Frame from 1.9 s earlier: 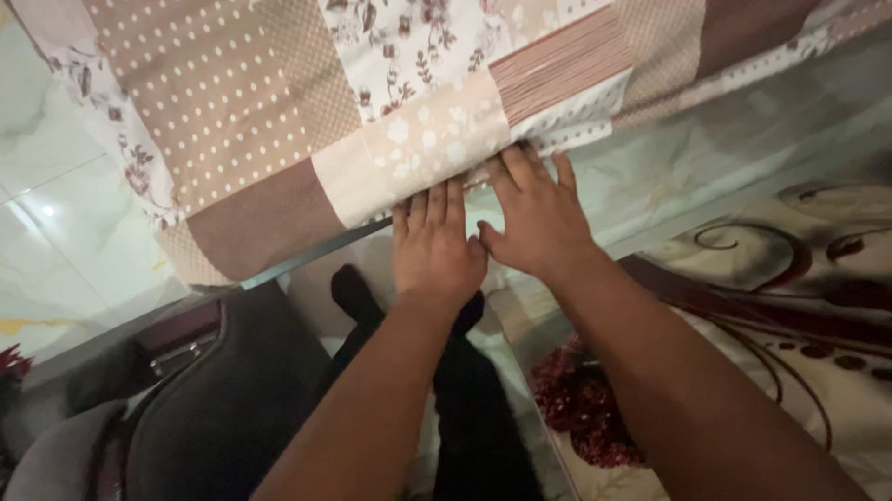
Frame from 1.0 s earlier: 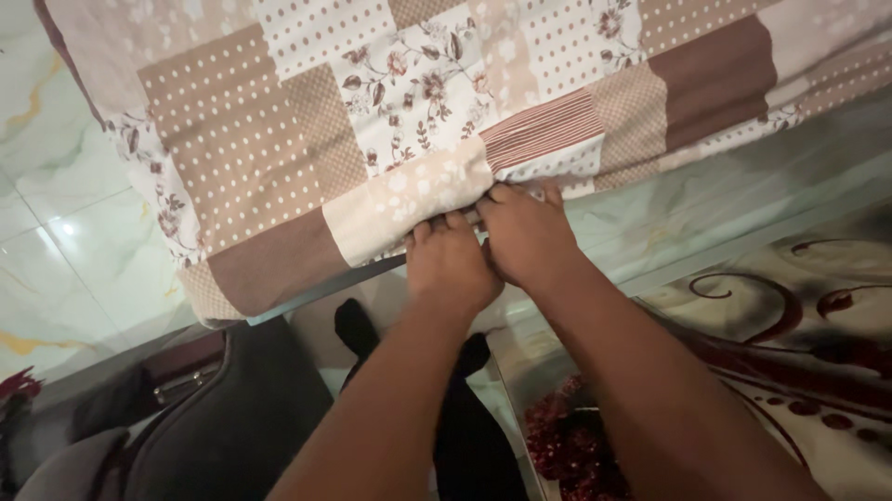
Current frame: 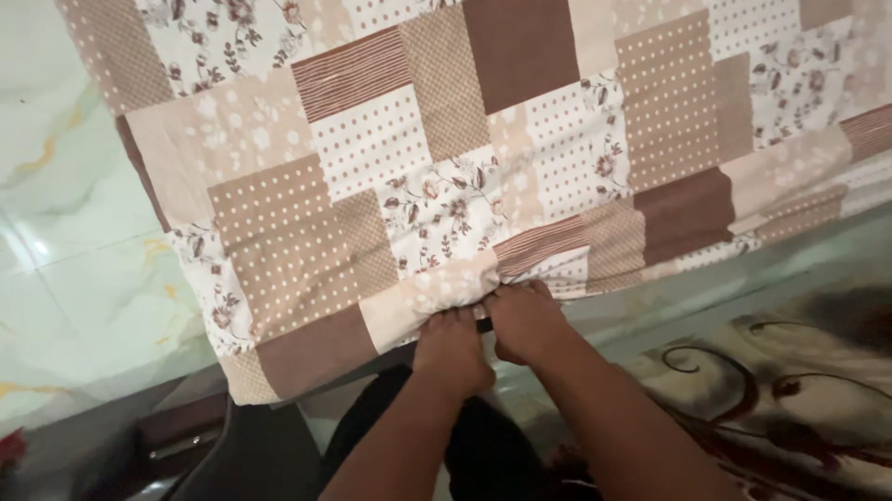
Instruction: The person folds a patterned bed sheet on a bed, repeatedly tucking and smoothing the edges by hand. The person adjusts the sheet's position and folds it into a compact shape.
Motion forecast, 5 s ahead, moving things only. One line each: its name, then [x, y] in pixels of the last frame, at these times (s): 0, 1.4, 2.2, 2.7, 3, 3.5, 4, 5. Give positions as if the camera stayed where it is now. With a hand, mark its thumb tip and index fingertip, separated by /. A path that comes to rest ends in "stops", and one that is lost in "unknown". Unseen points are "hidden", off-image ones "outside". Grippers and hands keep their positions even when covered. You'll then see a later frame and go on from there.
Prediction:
brown patchwork bed sheet: [453, 153] [439, 227] [445, 219] [446, 227] [449, 221] [461, 200] [422, 249] [369, 267]
left hand: [482, 368]/[464, 315] [480, 359]/[466, 318] [375, 342]/[410, 316] [363, 340]/[410, 314] [375, 332]/[401, 315] [250, 370]/[271, 342] [179, 335]/[240, 292] [214, 334]/[256, 288]
right hand: [509, 338]/[493, 311] [500, 349]/[494, 302] [467, 303]/[480, 289] [542, 256]/[499, 256] [514, 225]/[498, 231] [528, 264]/[508, 267] [526, 262]/[496, 272] [470, 322]/[453, 299]

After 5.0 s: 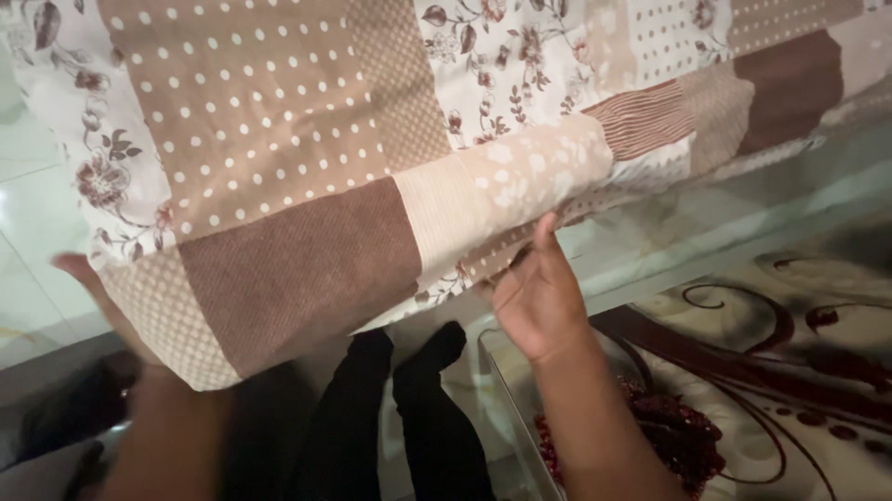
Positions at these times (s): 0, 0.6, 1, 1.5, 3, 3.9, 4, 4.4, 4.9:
brown patchwork bed sheet: [376, 139] [396, 142] [381, 142] [395, 132] [428, 157] [424, 163] [420, 169] [428, 166] [433, 152]
left hand: [69, 260]/[161, 192] [463, 334]/[450, 274] [401, 277]/[392, 264] [372, 275]/[352, 275] [395, 341]/[309, 298] [199, 333]/[172, 336] [197, 315]/[162, 324] [340, 409]/[329, 391] [484, 323]/[465, 239]
right hand: [552, 219]/[499, 206] [522, 248]/[505, 223] [498, 252]/[486, 226] [508, 276]/[524, 302] [445, 325]/[465, 243] [439, 328]/[468, 240] [440, 328]/[471, 243] [436, 328]/[469, 238] [488, 298]/[469, 246]

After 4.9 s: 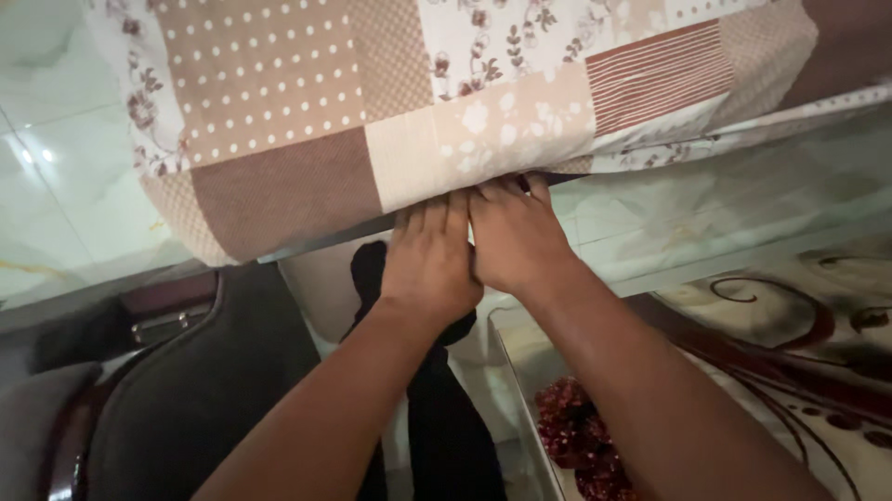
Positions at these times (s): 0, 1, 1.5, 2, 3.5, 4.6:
brown patchwork bed sheet: [432, 95] [446, 62] [467, 40] [465, 9] outside outside
left hand: [466, 260]/[456, 181] [541, 252]/[538, 178] [568, 234]/[549, 165] [553, 213]/[537, 169] [717, 187]/[710, 101] [671, 182]/[664, 130]
right hand: [471, 238]/[462, 188] [547, 219]/[551, 163] [564, 176]/[556, 164] [596, 226]/[621, 156] [716, 178]/[713, 134] [718, 167]/[705, 130]

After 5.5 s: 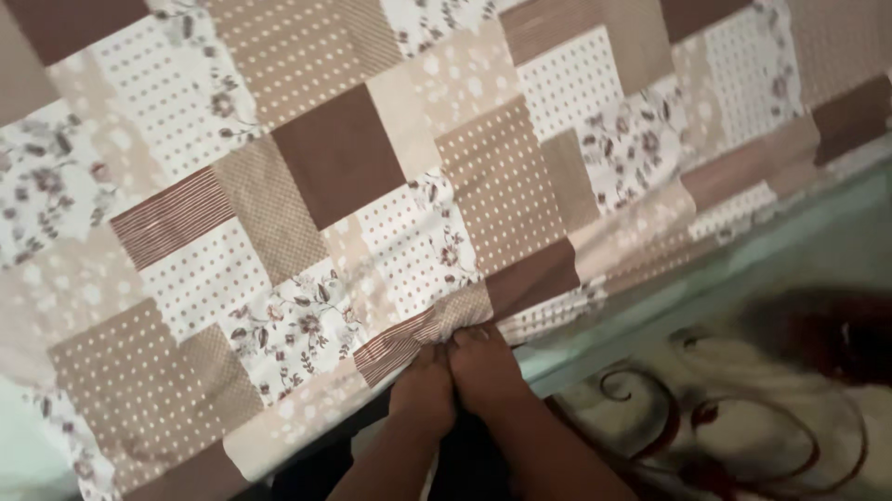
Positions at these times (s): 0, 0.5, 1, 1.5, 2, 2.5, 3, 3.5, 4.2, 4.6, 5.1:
brown patchwork bed sheet: [362, 188] [326, 269] [304, 314] [284, 320] [282, 294] [281, 291] [272, 278] [254, 284] [259, 287] [271, 301] [272, 307]
left hand: [443, 391]/[442, 356] [438, 395]/[441, 362] [437, 425]/[422, 376] [256, 437]/[298, 415] [266, 428]/[285, 422] outside/[174, 478] [67, 458]/[85, 441] [82, 436]/[85, 419] [263, 462]/[250, 439] [339, 418]/[334, 397] [360, 400]/[355, 372]
right hand: [456, 364]/[455, 357] [464, 379]/[456, 368] [445, 399]/[450, 353] [415, 407]/[445, 355] [385, 426]/[413, 389] [373, 378]/[379, 355] [363, 388]/[384, 357] [379, 419]/[385, 392] [351, 408]/[341, 383] [354, 380]/[348, 359] [348, 412]/[356, 376]

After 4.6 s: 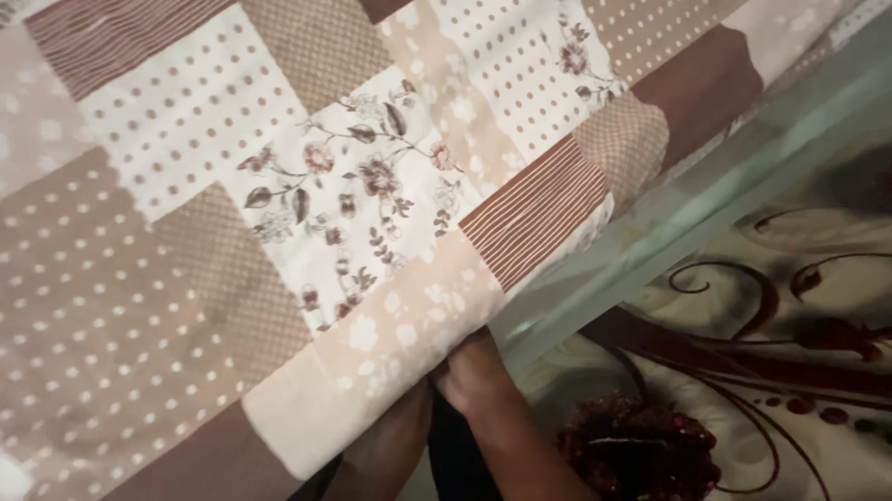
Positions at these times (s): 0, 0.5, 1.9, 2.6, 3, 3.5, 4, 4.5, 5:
brown patchwork bed sheet: [300, 188] [303, 194] [374, 152] [411, 131] [452, 91] [438, 29] [489, 0] [520, 4] outside
left hand: [425, 372]/[415, 335] [451, 341]/[437, 299] [570, 329]/[545, 274] [572, 274]/[535, 233] [590, 271]/[541, 222] [554, 302]/[520, 262] [662, 239]/[612, 197] [655, 218]/[602, 201] [679, 214]/[629, 169]
right hand: [443, 298]/[423, 280] [448, 344]/[443, 297] [548, 248]/[547, 195] [631, 261]/[606, 218] [640, 207]/[649, 160] [628, 169]/[628, 134] [663, 139]/[649, 118] [720, 175]/[716, 171] [714, 162]/[716, 113]

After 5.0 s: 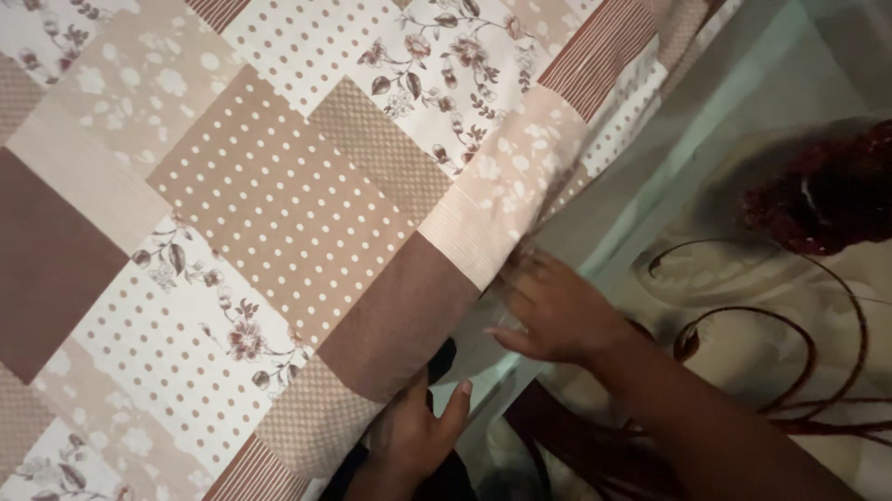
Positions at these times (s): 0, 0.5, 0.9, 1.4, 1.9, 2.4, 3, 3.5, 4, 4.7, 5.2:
brown patchwork bed sheet: [272, 209] [245, 184] [236, 146] [266, 147] [345, 85] [113, 279] [86, 344] [116, 288] [88, 283] [116, 266] [154, 369]
left hand: [466, 389]/[420, 340] [461, 364]/[426, 339] [478, 412]/[431, 346] [565, 337]/[524, 291] [609, 260]/[561, 184] outside/[338, 447] outside outside outside outside outside
right hand: [492, 330]/[493, 268] [461, 324]/[467, 259] [476, 344]/[466, 255] [529, 302]/[513, 279] [581, 228]/[563, 197] [361, 468]/[369, 463] outside outside outside outside outside

